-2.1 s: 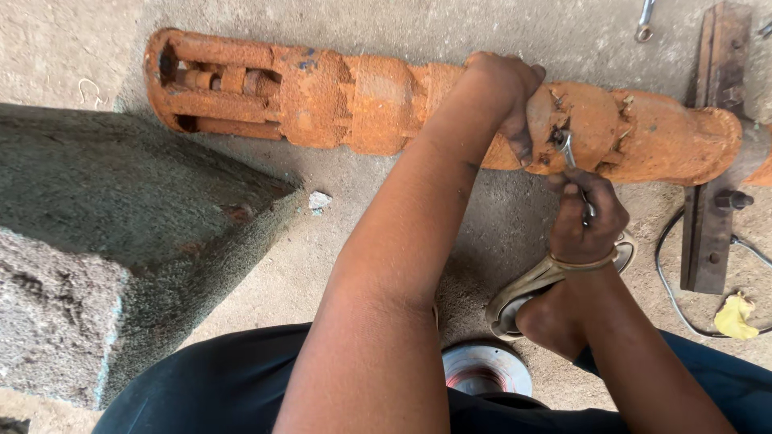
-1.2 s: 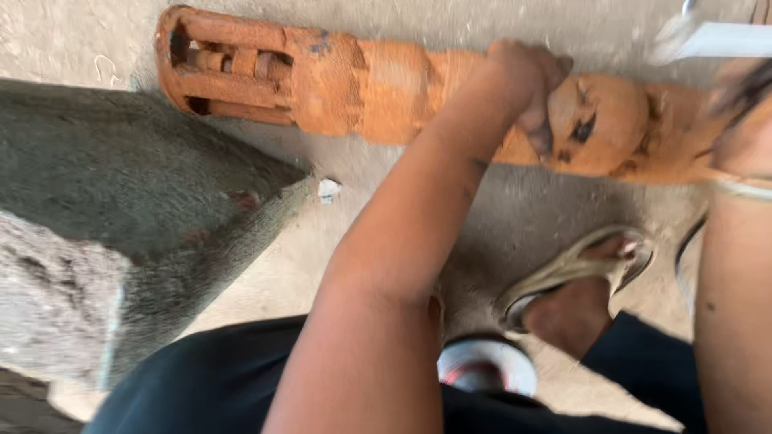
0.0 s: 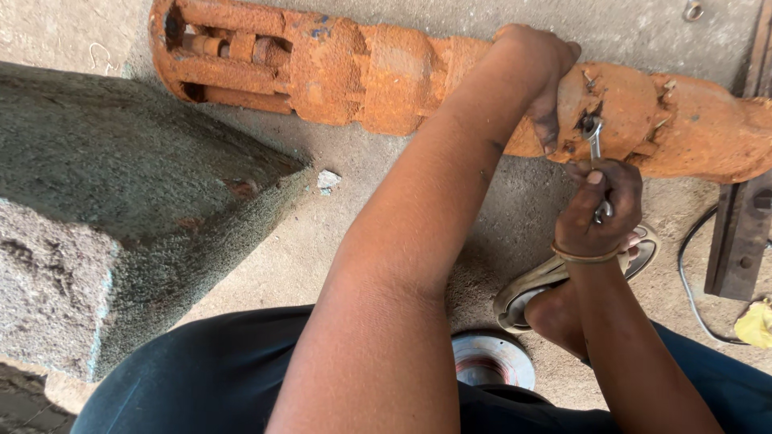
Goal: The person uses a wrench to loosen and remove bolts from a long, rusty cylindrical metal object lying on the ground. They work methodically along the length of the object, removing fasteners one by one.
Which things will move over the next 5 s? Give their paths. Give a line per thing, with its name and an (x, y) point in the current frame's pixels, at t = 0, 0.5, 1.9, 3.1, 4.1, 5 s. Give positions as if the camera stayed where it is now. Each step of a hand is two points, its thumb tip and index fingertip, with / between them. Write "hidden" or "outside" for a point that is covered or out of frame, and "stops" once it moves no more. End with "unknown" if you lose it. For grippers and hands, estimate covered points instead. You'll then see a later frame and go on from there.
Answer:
small silver open-ended wrench: (598, 170) (615, 154) (609, 152) (590, 165) (676, 112) (605, 169)
right hand: (601, 174)/(595, 162) (628, 139)/(618, 135) (611, 156)/(607, 147) (590, 160)/(591, 152) (641, 114)/(638, 111) (610, 173)/(606, 167)

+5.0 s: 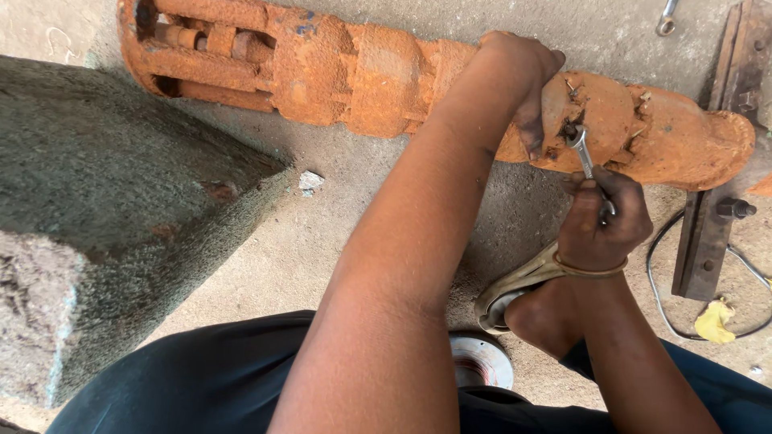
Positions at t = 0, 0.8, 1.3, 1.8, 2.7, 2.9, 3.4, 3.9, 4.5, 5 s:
small silver open-ended wrench: (591, 175) (675, 82) (590, 171) (590, 174) (600, 157) (614, 127) (630, 149) (596, 169) (730, 58) (583, 179)
right hand: (596, 180)/(593, 173) (719, 56)/(695, 66) (600, 176)/(602, 171) (595, 181)/(597, 176) (611, 155)/(607, 155) (638, 102)/(636, 96) (627, 161)/(622, 156) (603, 167)/(600, 166) (683, 81)/(669, 96) (587, 177)/(588, 163)

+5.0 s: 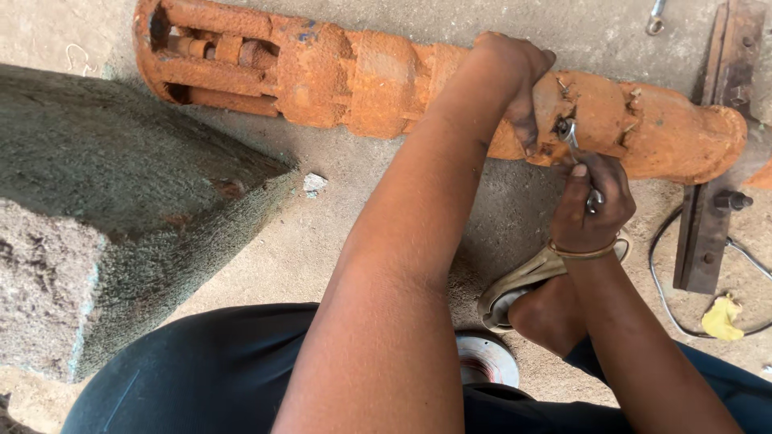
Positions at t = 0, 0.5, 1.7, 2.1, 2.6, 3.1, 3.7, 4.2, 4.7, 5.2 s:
small silver open-ended wrench: (580, 165) (633, 71) (652, 140) (584, 170) (661, 69) (589, 164) (603, 91) (584, 166) (590, 178) (591, 164)
left hand: (516, 153)/(539, 63) (523, 157)/(547, 64) (536, 153)/(546, 69) (535, 158)/(542, 70) (543, 161)/(546, 72) (538, 159)/(540, 75) stops
right hand: (584, 163)/(585, 150) (663, 54)/(649, 51) (661, 142)/(664, 134) (588, 170)/(592, 159) (682, 58)/(686, 53) (595, 166)/(596, 154) (623, 50)/(615, 57) (583, 167)/(596, 156) (584, 178)/(597, 167) (592, 158)/(597, 154)

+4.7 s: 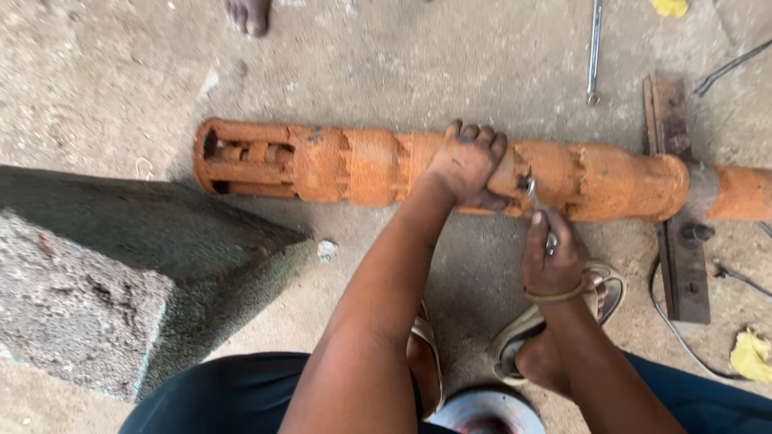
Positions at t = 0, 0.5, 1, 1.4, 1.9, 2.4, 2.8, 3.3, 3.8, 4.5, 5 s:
small silver open-ended wrench: (540, 216) (539, 204) (567, 143) (656, 186) (623, 217) (612, 215) (596, 222) (589, 216) (580, 214) stops
left hand: (499, 212)/(496, 138) (502, 210)/(496, 137) (507, 209)/(498, 141) (498, 189)/(526, 142) (477, 189)/(509, 146) (465, 178)/(491, 150) (447, 194)/(476, 155) (468, 201)/(489, 158) (464, 198)/(486, 157) (470, 201)/(502, 139) (478, 181)/(507, 122)
right hand: (536, 216)/(544, 206) (540, 200)/(541, 197) (572, 117)/(564, 120) (641, 194)/(642, 183) (611, 235)/(613, 221) (601, 240)/(601, 219) (586, 245)/(584, 226) (577, 245)/(582, 220) (568, 246)/(570, 217) stops

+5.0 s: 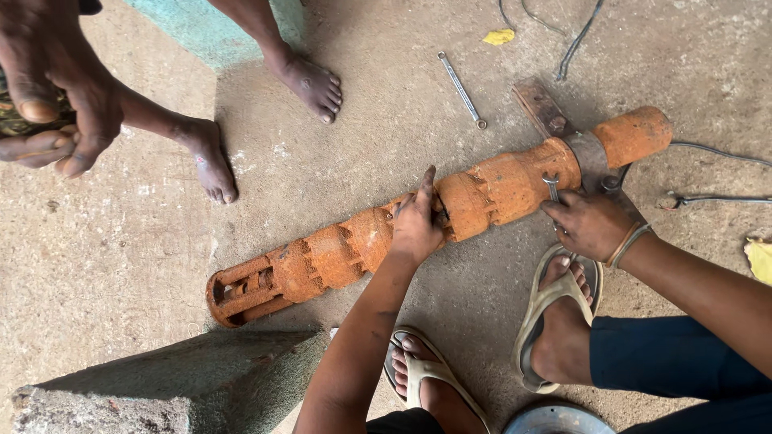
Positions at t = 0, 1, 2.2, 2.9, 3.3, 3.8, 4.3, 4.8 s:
small silver open-ended wrench: (556, 203) (555, 205) (556, 206) (555, 205) (554, 206) (545, 212) (537, 216) (530, 218)
left hand: (438, 220)/(431, 168) (441, 228)/(440, 179) (448, 230)/(442, 177) (444, 227)/(439, 175) (443, 236)/(449, 183) (440, 233)/(443, 183) (449, 234)/(449, 183) (447, 234)/(451, 185)
right hand: (561, 235)/(546, 204) (563, 243)/(543, 206) (564, 247)/(546, 211) (564, 247)/(547, 210) (564, 247)/(545, 211) (544, 235)/(534, 210) (539, 238)/(525, 214) (535, 243)/(522, 219)

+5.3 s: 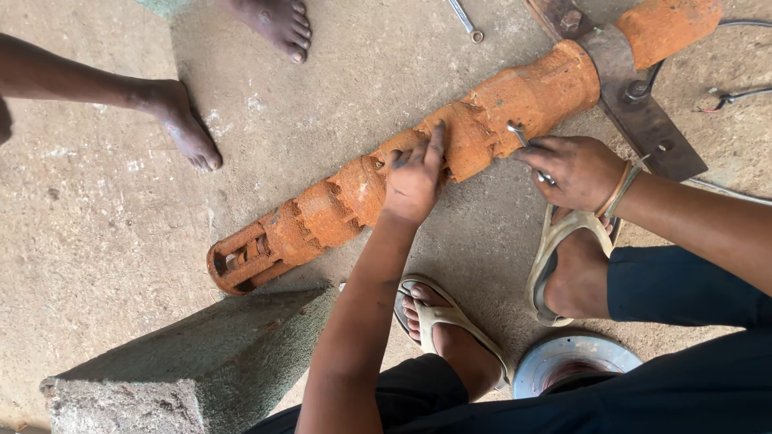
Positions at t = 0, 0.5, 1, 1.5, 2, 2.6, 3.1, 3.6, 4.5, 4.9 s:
small silver open-ended wrench: (531, 152) (530, 151) (510, 180) (491, 195) (477, 186) (480, 170) (471, 191) (702, 2) (708, 38) (693, 95)
left hand: (440, 168)/(437, 121) (438, 172)/(435, 121) (437, 169)/(433, 115) (439, 165)/(437, 111) (446, 142)/(444, 85) (464, 179)/(440, 110) (458, 185)/(432, 116) (460, 187)/(433, 112) (456, 184)/(427, 109) (449, 184)/(434, 106)
right hand: (535, 178)/(519, 152) (537, 177)/(519, 151) (510, 196)/(496, 177) (488, 217)/(477, 193) (476, 191)/(463, 180) (473, 171)/(475, 174) (464, 195)/(469, 190) (659, 45)/(661, 26) (686, 68)/(699, 48) (667, 124)/(657, 115)

